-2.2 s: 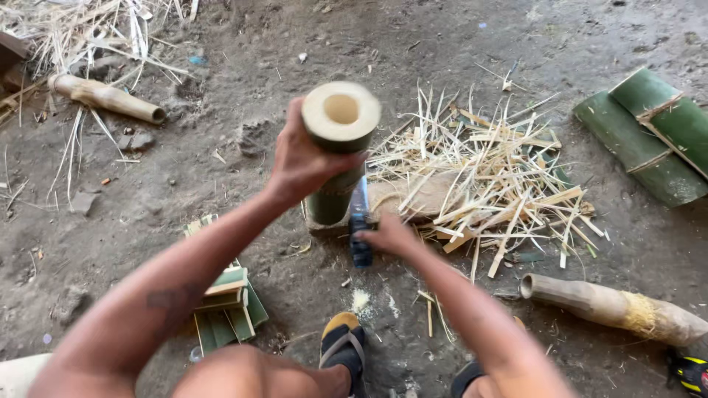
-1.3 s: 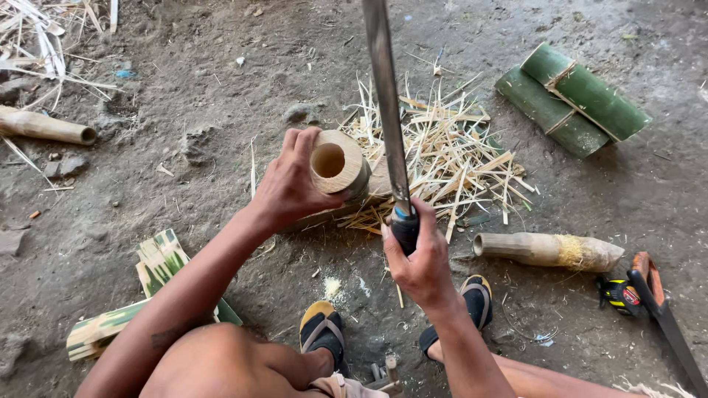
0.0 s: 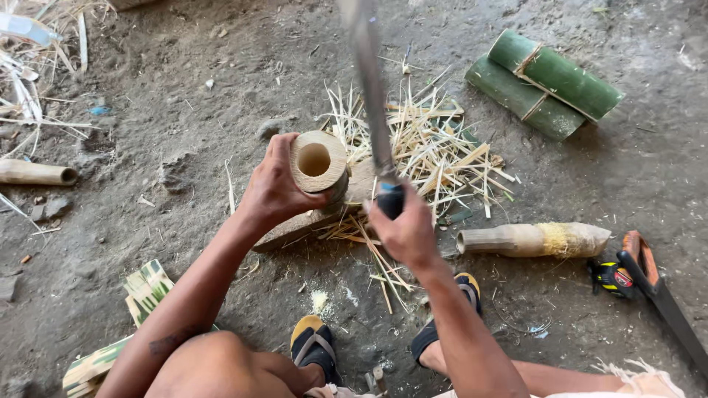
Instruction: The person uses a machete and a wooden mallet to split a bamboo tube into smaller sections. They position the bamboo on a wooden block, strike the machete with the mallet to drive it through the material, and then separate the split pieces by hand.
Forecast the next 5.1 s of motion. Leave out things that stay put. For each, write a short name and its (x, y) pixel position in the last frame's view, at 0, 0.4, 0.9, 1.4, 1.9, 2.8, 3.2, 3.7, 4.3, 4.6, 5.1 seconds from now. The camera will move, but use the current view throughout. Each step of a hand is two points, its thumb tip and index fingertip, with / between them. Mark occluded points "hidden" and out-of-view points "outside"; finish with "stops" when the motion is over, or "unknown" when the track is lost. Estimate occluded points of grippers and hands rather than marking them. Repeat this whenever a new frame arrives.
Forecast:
thick green bamboo tube: (321, 169) (315, 178) (286, 187) (285, 189) (298, 184) (299, 177) (301, 177) (294, 174) (297, 174) (282, 182) (290, 197)
black-handled machete: (374, 105) (343, 164) (320, 153) (328, 139) (436, 76) (344, 117) (341, 148) (333, 143) (365, 185) (363, 188) (324, 127)
left hand: (335, 197)/(296, 136) (321, 206)/(291, 141) (289, 216)/(257, 157) (293, 220)/(259, 154) (305, 217)/(271, 150) (305, 209)/(275, 150) (305, 213)/(275, 150) (296, 204)/(265, 147) (301, 201)/(260, 143) (277, 212)/(242, 150) (294, 235)/(266, 167)
right hand: (376, 209)/(386, 199) (350, 233)/(362, 214) (335, 224)/(339, 215) (329, 206)/(332, 200) (348, 194)/(358, 186) (353, 213)/(363, 205) (352, 213)/(357, 207) (347, 206)/(347, 204) (369, 230)/(373, 222) (368, 245)/(379, 235) (328, 214)/(340, 206)

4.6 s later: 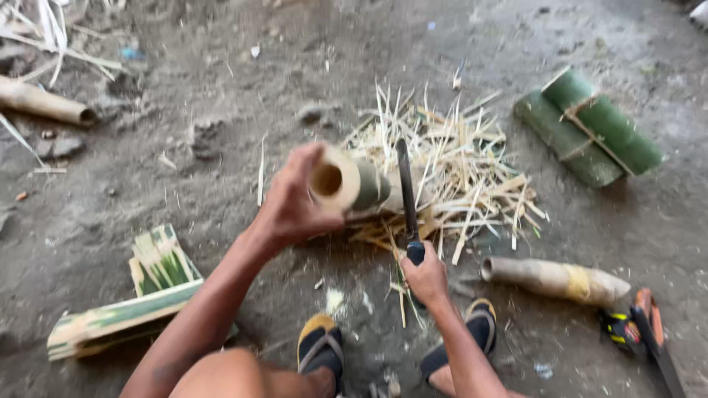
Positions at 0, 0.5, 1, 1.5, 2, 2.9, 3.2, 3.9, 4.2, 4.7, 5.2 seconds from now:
thick green bamboo tube: (354, 184) (360, 201) (365, 198) (365, 197) (367, 196) (367, 201) (373, 202) (367, 191) (347, 178) (360, 190) (348, 193)
black-handled machete: (408, 199) (410, 136) (434, 136) (445, 141) (440, 136) (488, 134) (402, 155) (432, 134) (403, 193) (370, 131) (398, 215)
left hand: (342, 213)/(321, 142) (354, 240)/(343, 165) (359, 238)/(352, 163) (357, 237)/(350, 162) (359, 236)/(355, 162) (358, 243)/(355, 170) (366, 244)/(367, 170) (355, 229)/(347, 156) (325, 215)/(308, 147) (348, 233)/(335, 163) (328, 232)/(318, 164)
right hand: (404, 258)/(415, 250) (395, 226)/(408, 219) (400, 217)/(411, 214) (406, 222)/(414, 214) (404, 218)/(410, 220) (421, 229)/(430, 223) (401, 232)/(409, 229) (408, 227)/(418, 220) (403, 234)/(408, 226) (388, 230)/(396, 219) (400, 240)/(407, 223)

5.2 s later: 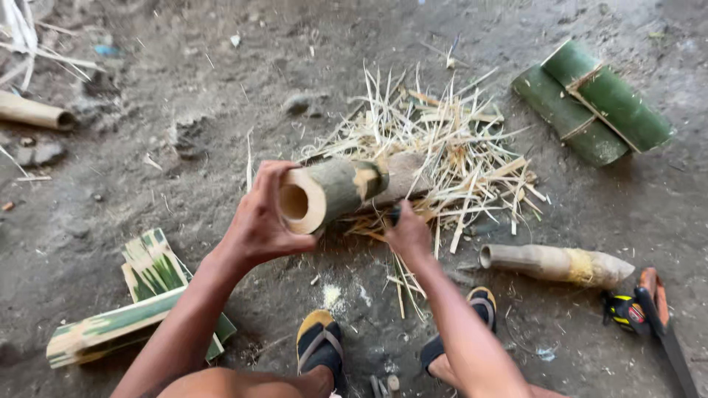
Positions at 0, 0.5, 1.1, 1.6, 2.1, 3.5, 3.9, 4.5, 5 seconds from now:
thick green bamboo tube: (332, 191) (337, 194) (329, 198) (339, 192) (331, 193) (329, 196) (333, 202) (347, 216) (321, 152)
black-handled machete: (392, 206) (383, 222) (374, 223) (384, 205) (364, 169) (348, 183) (394, 218) (430, 231) (395, 231)
left hand: (313, 233)/(296, 163) (321, 234)/(293, 170) (317, 236)/(284, 176) (336, 231)/(300, 167) (323, 231)/(288, 169) (310, 233)/(273, 182) (256, 181)/(284, 189) (348, 234)/(331, 207) (355, 198)/(311, 150)
right hand: (394, 232)/(401, 214) (379, 251)/(388, 248) (368, 247)/(373, 236) (386, 230)/(393, 230) (381, 234)/(386, 225) (375, 246)/(377, 232) (388, 256)/(394, 249) (408, 265)/(419, 262) (386, 275)/(398, 263)

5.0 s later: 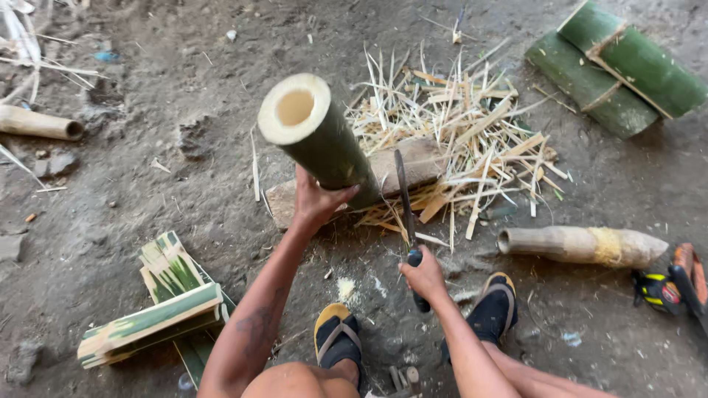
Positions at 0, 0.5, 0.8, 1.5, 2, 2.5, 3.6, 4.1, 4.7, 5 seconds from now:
thick green bamboo tube: (323, 144) (333, 157) (317, 182) (335, 222) (328, 220) (334, 216) (322, 215) (319, 212) stops
black-handled machete: (407, 219) (406, 220) (405, 219) (367, 183) (394, 206) (355, 225) (368, 180) (369, 177) (325, 199) (354, 213)
left hand: (361, 189)/(312, 142) (333, 182)/(282, 102) (292, 175)/(246, 134) (323, 252)/(277, 203) (309, 250)/(261, 203) (322, 243)/(269, 202) (309, 238)/(253, 208) (298, 235)/(244, 206) (302, 228)/(245, 202) (296, 226)/(239, 202)
right hand: (400, 265)/(412, 252) (396, 256)/(405, 258) (396, 261)/(403, 257) (383, 254)/(388, 249) (403, 243)/(411, 239) (381, 278)/(385, 271) (371, 252)/(380, 247) (392, 239)/(395, 239) (372, 264)/(375, 261) (367, 261)/(372, 263)

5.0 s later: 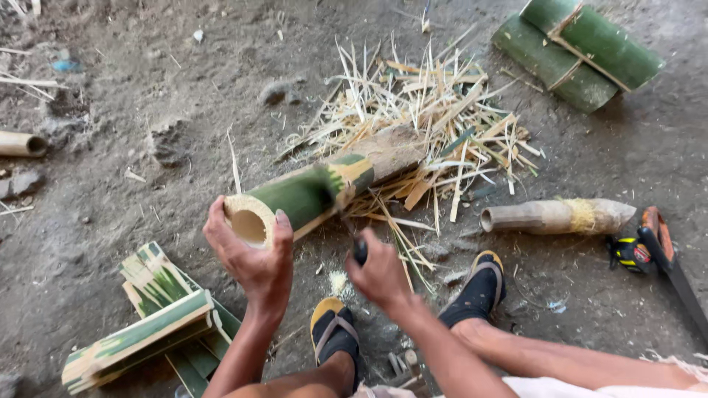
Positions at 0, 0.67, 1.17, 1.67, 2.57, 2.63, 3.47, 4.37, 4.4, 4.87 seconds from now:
thick green bamboo tube: (300, 199) (292, 189) (295, 198) (309, 218) (308, 213) (305, 214) (296, 211) (289, 210) (286, 208) (295, 184)
black-handled machete: (337, 205) (385, 183) (362, 211) (324, 224) (280, 219) (294, 215) (318, 215) (333, 212) (346, 207) (381, 196)
left hand: (280, 218)/(219, 199) (266, 191)/(207, 170) (277, 212)/(211, 172) (292, 264)/(247, 224) (292, 256)/(246, 219) (289, 257)/(241, 221) (275, 248)/(226, 219) (263, 236)/(213, 215) (263, 236)/(213, 215) (270, 174)/(217, 145)
right hand: (354, 250)/(360, 253) (384, 224)/(393, 223) (369, 242)/(378, 244) (355, 268)/(361, 260) (352, 272)/(360, 263) (357, 257)/(363, 251) (347, 254)/(356, 248) (344, 243)/(351, 236) (350, 238)/(358, 233) (379, 225)/(388, 221)

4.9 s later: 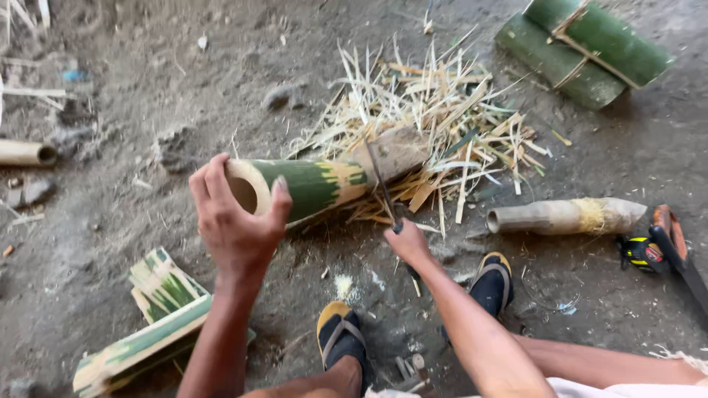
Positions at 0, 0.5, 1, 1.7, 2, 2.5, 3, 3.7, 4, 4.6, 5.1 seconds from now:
thick green bamboo tube: (299, 189) (291, 199) (300, 222) (293, 221) (303, 210) (302, 216) (295, 210) (286, 208) (281, 210) (281, 202) (294, 196)
black-handled machete: (385, 199) (374, 224) (332, 224) (372, 199) (283, 213) (299, 214) (309, 214) (287, 207) (325, 213) (367, 210) (372, 206)
left hand: (273, 179)/(220, 152) (270, 214)/(217, 176) (280, 269)/(246, 231) (268, 262)/(235, 225) (281, 252)/(242, 217) (276, 254)/(239, 218) (270, 246)/(231, 217) (255, 237)/(217, 213) (247, 234)/(209, 214) (246, 217)/(207, 196) (273, 232)/(223, 169)
right hand: (384, 228)/(393, 223) (377, 244)/(385, 249) (353, 263)/(360, 257) (377, 226)/(382, 228) (350, 284)/(358, 275) (356, 265)/(362, 257) (340, 242)/(347, 239) (340, 260)/(344, 257) (343, 254)/(348, 250) (373, 240)/(381, 238) (378, 250)/(394, 241)

